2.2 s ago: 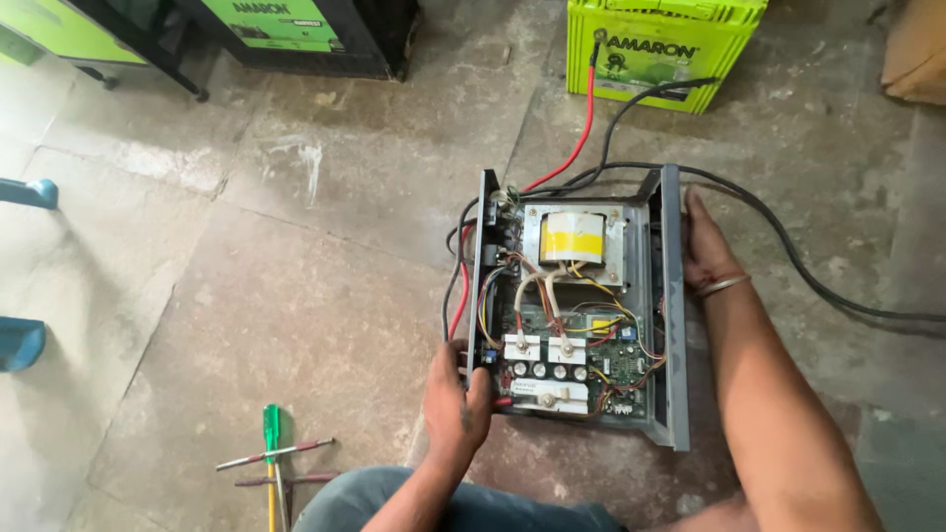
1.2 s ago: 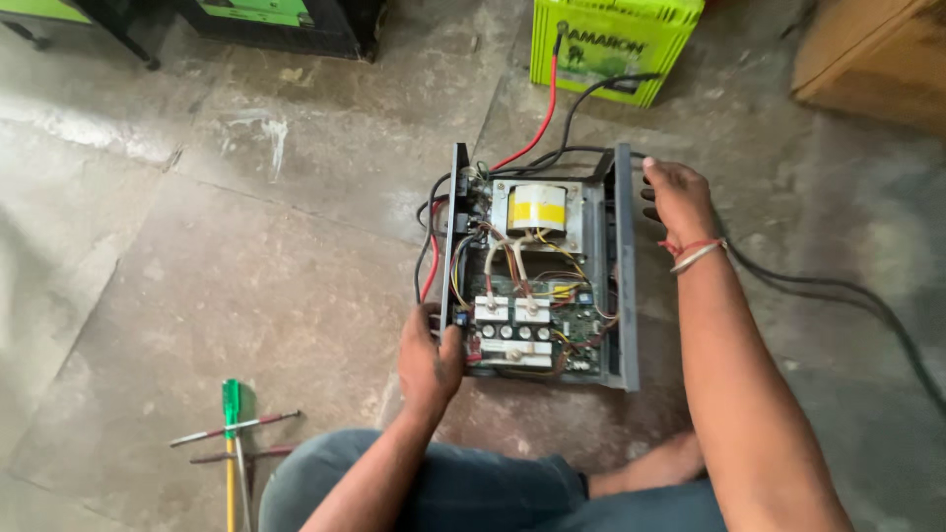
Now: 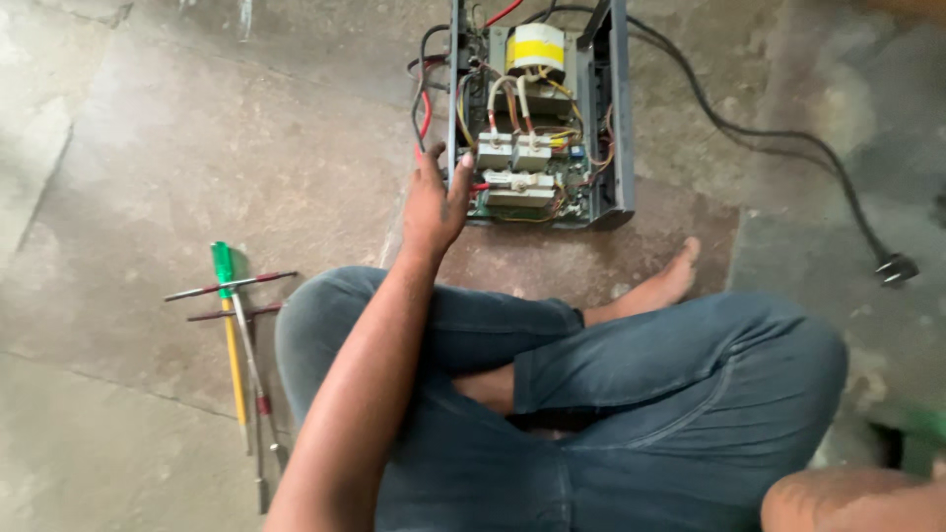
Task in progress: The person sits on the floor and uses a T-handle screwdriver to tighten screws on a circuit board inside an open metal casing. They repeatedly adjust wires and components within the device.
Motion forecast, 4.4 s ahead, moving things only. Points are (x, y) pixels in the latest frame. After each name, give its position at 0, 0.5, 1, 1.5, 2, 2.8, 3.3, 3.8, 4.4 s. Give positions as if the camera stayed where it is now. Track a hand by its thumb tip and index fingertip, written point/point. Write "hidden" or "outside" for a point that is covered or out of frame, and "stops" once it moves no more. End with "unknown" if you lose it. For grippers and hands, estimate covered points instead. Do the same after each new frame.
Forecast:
steel T-handle socket wrench with red bands: (248, 352) (248, 352) (248, 352) (285, 332) (233, 232) (718, 144) (629, 126) (600, 106) (565, 141)
left hand: (465, 163)/(435, 145) (470, 157)/(444, 139) (253, 352)/(238, 350) (295, 363)/(285, 371) (263, 298)/(252, 299) (535, 209)/(540, 178) (536, 208)/(534, 177) (532, 195)/(533, 174) (526, 190)/(529, 174)
right hand: (469, 338)/(419, 289) (479, 343)/(420, 270) (620, 180)/(633, 152) (641, 134)/(645, 117) (625, 140)/(627, 125) (882, 84)/(743, 94) (750, 21)/(605, 84) (675, 35)/(676, 4) (523, 84)/(580, 65)

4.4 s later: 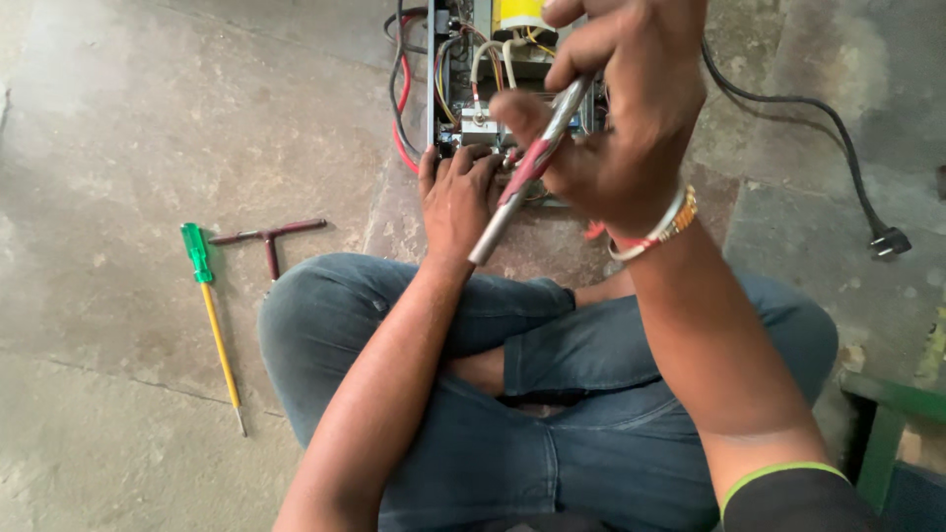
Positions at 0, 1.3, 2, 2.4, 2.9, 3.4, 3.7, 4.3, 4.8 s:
steel T-handle socket wrench with red bands: (540, 148) (674, 40) (626, 79) (676, 127) (566, 32) (576, 58) (577, 58) (577, 60) (617, 43)
left hand: (496, 174)/(500, 155) (518, 189)/(519, 151) (509, 174)/(503, 151) (520, 179)/(507, 158) (518, 165)/(498, 165) (511, 167)/(506, 147) (512, 165)/(500, 155) (505, 171)/(494, 160) (490, 171)/(491, 159)
right hand: (487, 92)/(562, 68) (525, 156)/(545, 86) (553, 96)/(586, 92) (616, 67)/(616, 103) outside (672, 52)/outside outside outside/(527, 7) (538, 145)/outside

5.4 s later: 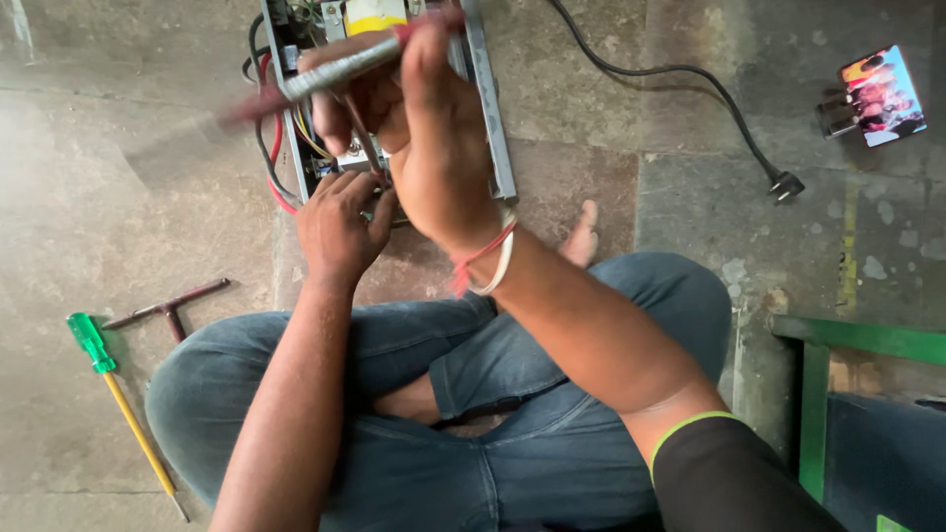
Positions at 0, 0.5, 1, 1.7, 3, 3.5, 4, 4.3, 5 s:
steel T-handle socket wrench with red bands: (352, 111) (357, 123) hidden (385, 127) (298, 111) (226, 135) (435, 157) (524, 50) (602, 125)
left hand: (391, 191)/(382, 184) (391, 194)/(376, 182) (391, 206)/(383, 183) (391, 198)/(379, 189) (393, 211)/(374, 181) (389, 204)/(380, 185) (388, 201)/(389, 189) (384, 199)/(380, 191) (372, 180)/(360, 182)
right hand: (431, 64)/(326, 99) (377, 157)/(398, 15) outside/(361, 91) (376, 31)/(333, 139) (316, 144)/(288, 131) (352, 102)/(320, 123) (532, 19)/(476, 67) (638, 12)/(616, 52) (579, 90)/(582, 105)

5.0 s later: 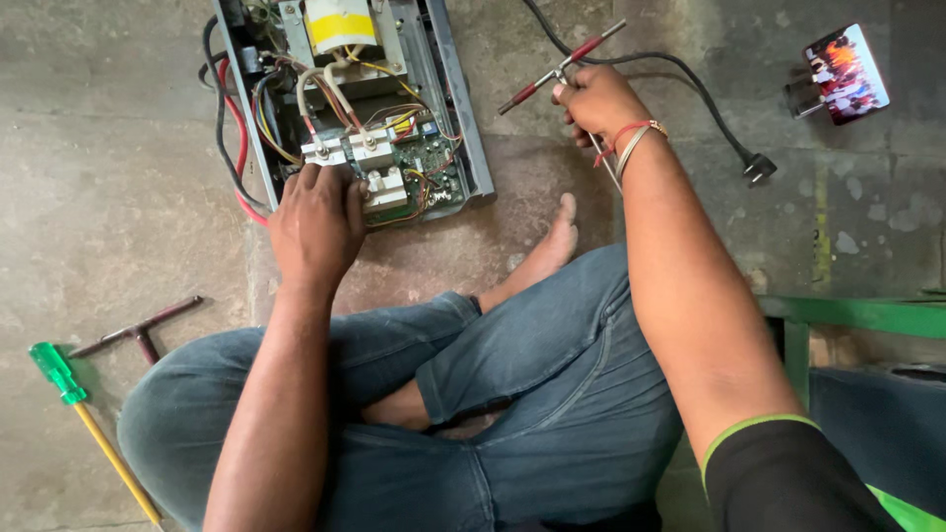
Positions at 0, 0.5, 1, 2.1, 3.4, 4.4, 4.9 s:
steel T-handle socket wrench with red bands: (582, 118) (569, 150) (567, 163) (545, 175) stops
left hand: (359, 183)/(347, 186) (369, 196)/(364, 187) (382, 197)/(355, 197) (384, 198)/(357, 201) (334, 163)/(321, 168) (339, 162)/(327, 161) (344, 175)/(344, 166)
right hand: (557, 90)/(560, 104) (548, 129)/(557, 128) (564, 149)/(569, 149) (434, 79)/(438, 87) (385, 191)/(367, 176) (376, 204)/(378, 183) (370, 185)/(367, 162)

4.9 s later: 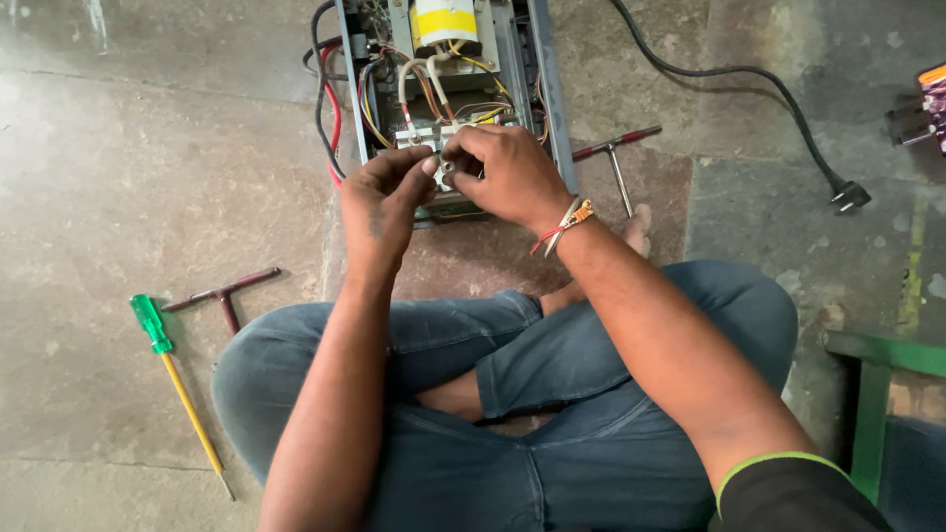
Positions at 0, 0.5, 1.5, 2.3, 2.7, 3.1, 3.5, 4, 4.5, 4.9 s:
left hand: (429, 162)/(428, 153) (415, 156)/(422, 155) (440, 163)/(444, 157) (526, 238)/(532, 239) (537, 249)/(543, 259) (424, 199)/(422, 179) (429, 184)/(424, 174) (427, 184)/(418, 169) (411, 151)/(405, 153) (439, 165)/(426, 160)
right hand: (451, 174)/(451, 152) (451, 170)/(454, 152) (792, 292)/(801, 291) (614, 263)/(612, 229) (547, 254)/(546, 239) (786, 233)/(790, 225) (791, 338)/(793, 331) (827, 181)/(822, 189) (459, 203)/(459, 180) (462, 189)/(465, 175)

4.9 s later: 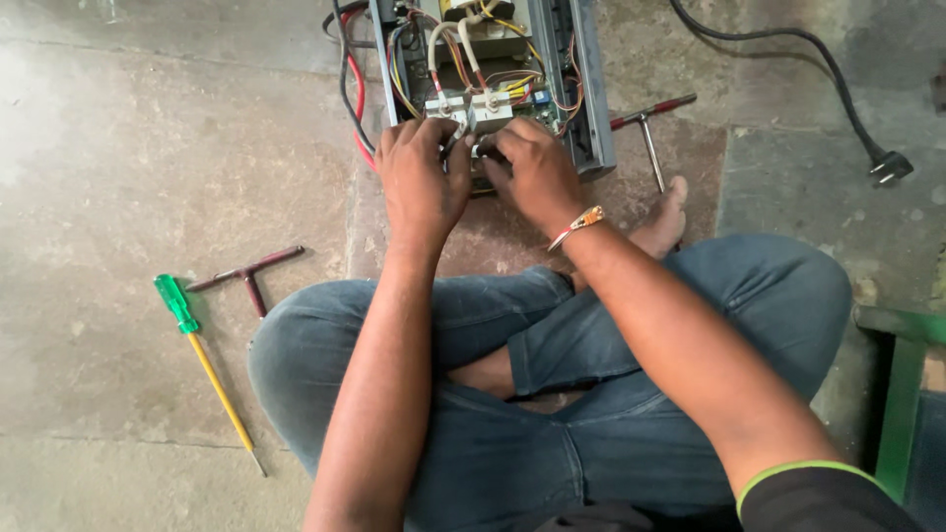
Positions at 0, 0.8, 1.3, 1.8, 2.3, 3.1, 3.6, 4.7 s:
red battery cable with ring lug: (359, 127) (362, 125) (370, 126) (369, 128) (362, 124) (357, 129) (360, 119) (369, 96)
small metal bolt: (477, 149) (490, 142) hidden hidden hidden hidden (594, 91) (848, 280)
left hand: (466, 137)/(453, 133) (467, 152)/(459, 141) (459, 157)/(461, 139) (462, 154)/(462, 143) (461, 154)/(463, 136) (462, 152)/(464, 133) (465, 150)/(464, 133) (467, 139)/(454, 134)
right hand: (488, 163)/(491, 149) (492, 161)/(500, 153) (492, 163)/(505, 151) (494, 161)/(515, 145) (507, 155)/(524, 144) (520, 145)/(533, 142) (612, 81)/(609, 85) (865, 283)/(868, 277)

